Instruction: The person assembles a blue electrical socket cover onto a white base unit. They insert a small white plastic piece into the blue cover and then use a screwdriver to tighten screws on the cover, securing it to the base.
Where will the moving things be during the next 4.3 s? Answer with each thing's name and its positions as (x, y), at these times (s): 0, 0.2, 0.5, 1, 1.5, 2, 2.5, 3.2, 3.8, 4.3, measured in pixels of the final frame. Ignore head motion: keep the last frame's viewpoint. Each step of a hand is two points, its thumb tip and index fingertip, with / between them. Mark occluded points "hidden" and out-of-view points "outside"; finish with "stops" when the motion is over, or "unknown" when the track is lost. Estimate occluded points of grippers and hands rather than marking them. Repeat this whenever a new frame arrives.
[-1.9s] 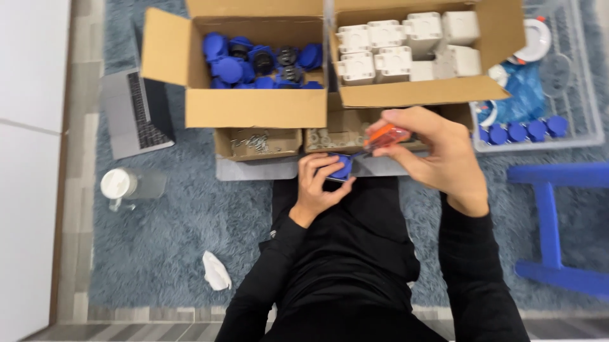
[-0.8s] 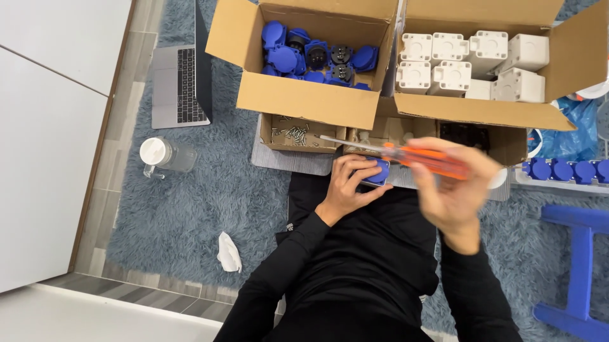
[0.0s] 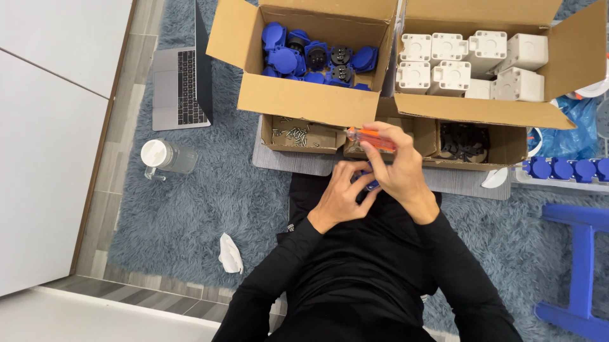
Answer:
orange-handled screwdriver: (362, 137) (364, 137) (403, 151) (436, 174) (440, 178) (446, 178) (474, 166) (445, 135) (451, 140) (449, 146)
left hand: (378, 187)/(377, 176) (382, 186)/(380, 177) (383, 197)/(373, 174) (333, 170)/(331, 154) (335, 168)/(335, 163) (339, 175)/(340, 172) (375, 195)/(371, 178) (382, 187)/(379, 170) stops
right hand: (361, 141)/(379, 132) (364, 142)/(383, 132) (423, 157)/(452, 150) (474, 180)/(497, 175) (479, 182)/(500, 174) (484, 182)/(509, 172) (489, 168)/(538, 133) (450, 137)/(476, 98) (411, 139)/(456, 104) (453, 153)/(448, 115)

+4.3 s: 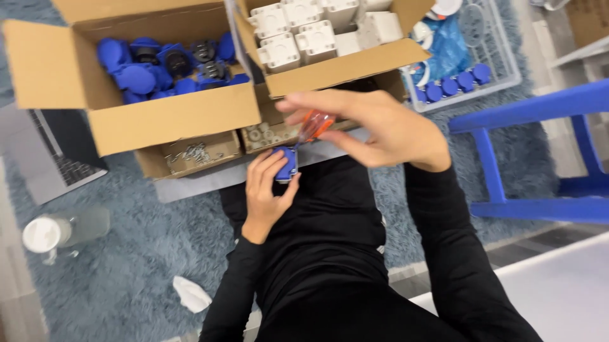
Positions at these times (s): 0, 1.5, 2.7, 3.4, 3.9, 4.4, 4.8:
orange-handled screwdriver: (312, 128) (309, 121) (302, 121) (308, 123) (307, 130) (306, 122) (308, 129)
right hand: (323, 131)/(291, 100) (283, 121)/(296, 87) (305, 133)/(279, 90) (275, 137)/(293, 94) (319, 136)/(284, 105) (283, 128)/(288, 93) (322, 131)/(281, 99)

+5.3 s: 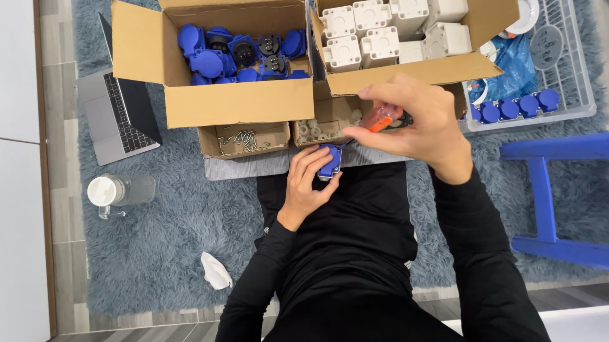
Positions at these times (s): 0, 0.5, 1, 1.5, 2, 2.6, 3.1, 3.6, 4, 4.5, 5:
orange-handled screwdriver: (375, 123) (365, 118) (366, 121) (366, 128) (373, 116) (381, 133) (377, 137) (373, 140) (365, 97) (353, 88) (366, 76)
white socket box with blue cover: (329, 161) (329, 161) (329, 161) (329, 160) (329, 160) (330, 161) (330, 159) (329, 155) (330, 149) (328, 137) (329, 135)
left hand: (340, 170)/(330, 156) (340, 170)/(330, 156) (339, 170)/(329, 156) (340, 170)/(330, 156) (341, 171)/(332, 155) (344, 167)/(333, 157) (351, 169)/(333, 157) (350, 166)/(331, 154) (350, 159)/(331, 147) (349, 148)/(329, 133) (347, 144)/(330, 130)
right hand: (344, 130)/(366, 98) (372, 131)/(357, 82) (334, 126)/(356, 94) (369, 137)/(350, 101) (336, 127)/(348, 83) (341, 129)/(352, 89) (356, 131)/(350, 82) (374, 125)/(351, 72) (341, 94)/(359, 42) (352, 90)/(338, 33) (344, 78)/(361, 46)

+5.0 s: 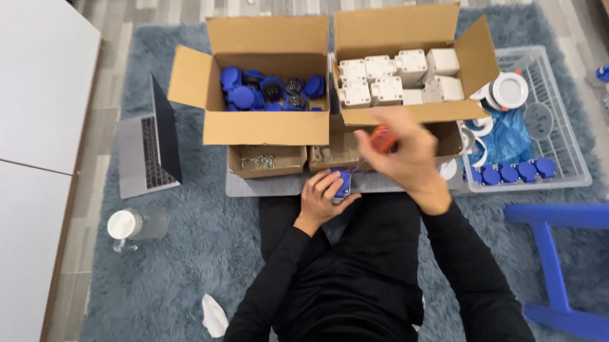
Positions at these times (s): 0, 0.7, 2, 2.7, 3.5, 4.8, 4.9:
orange-handled screwdriver: (379, 144) (354, 251) (354, 230) stops
white socket box with blue cover: (341, 184) (338, 185) (339, 185) (339, 185) (335, 184) (351, 217) (351, 212)
left hand: (357, 193)/(342, 180) (347, 191)/(342, 174) (185, 219)/(186, 238) (336, 244)/(321, 245) (339, 192)/(321, 181) (372, 237)/(361, 185) (376, 236)/(361, 191)
right hand: (358, 138)/(373, 116) (344, 254)/(337, 233) (480, 216)/(478, 213) (393, 219)/(413, 225) (341, 221)/(347, 221) (389, 206)/(371, 191) (386, 215)/(381, 188)

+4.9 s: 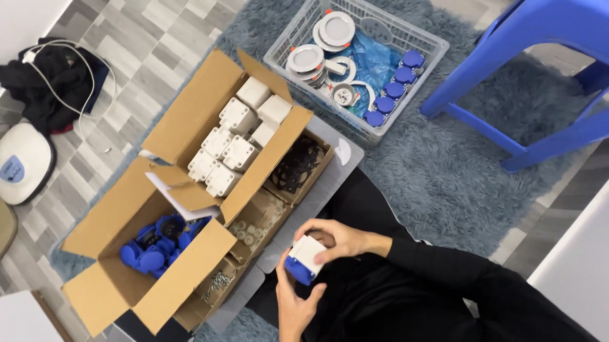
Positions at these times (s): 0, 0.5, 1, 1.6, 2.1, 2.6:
white socket box with blue cover: (305, 260) (317, 253) (383, 129) (364, 76) (355, 97) (352, 103)
left hand: (325, 283)/(291, 248) (318, 269)/(294, 247) (365, 304)/(359, 281) (362, 318)/(387, 296) (361, 309)/(380, 292) (357, 306)/(377, 292)
right hand: (315, 263)/(297, 240) (324, 262)/(299, 240) (375, 145)/(377, 97) (352, 79)/(356, 64) (348, 113)/(339, 96) (353, 111)/(339, 109)

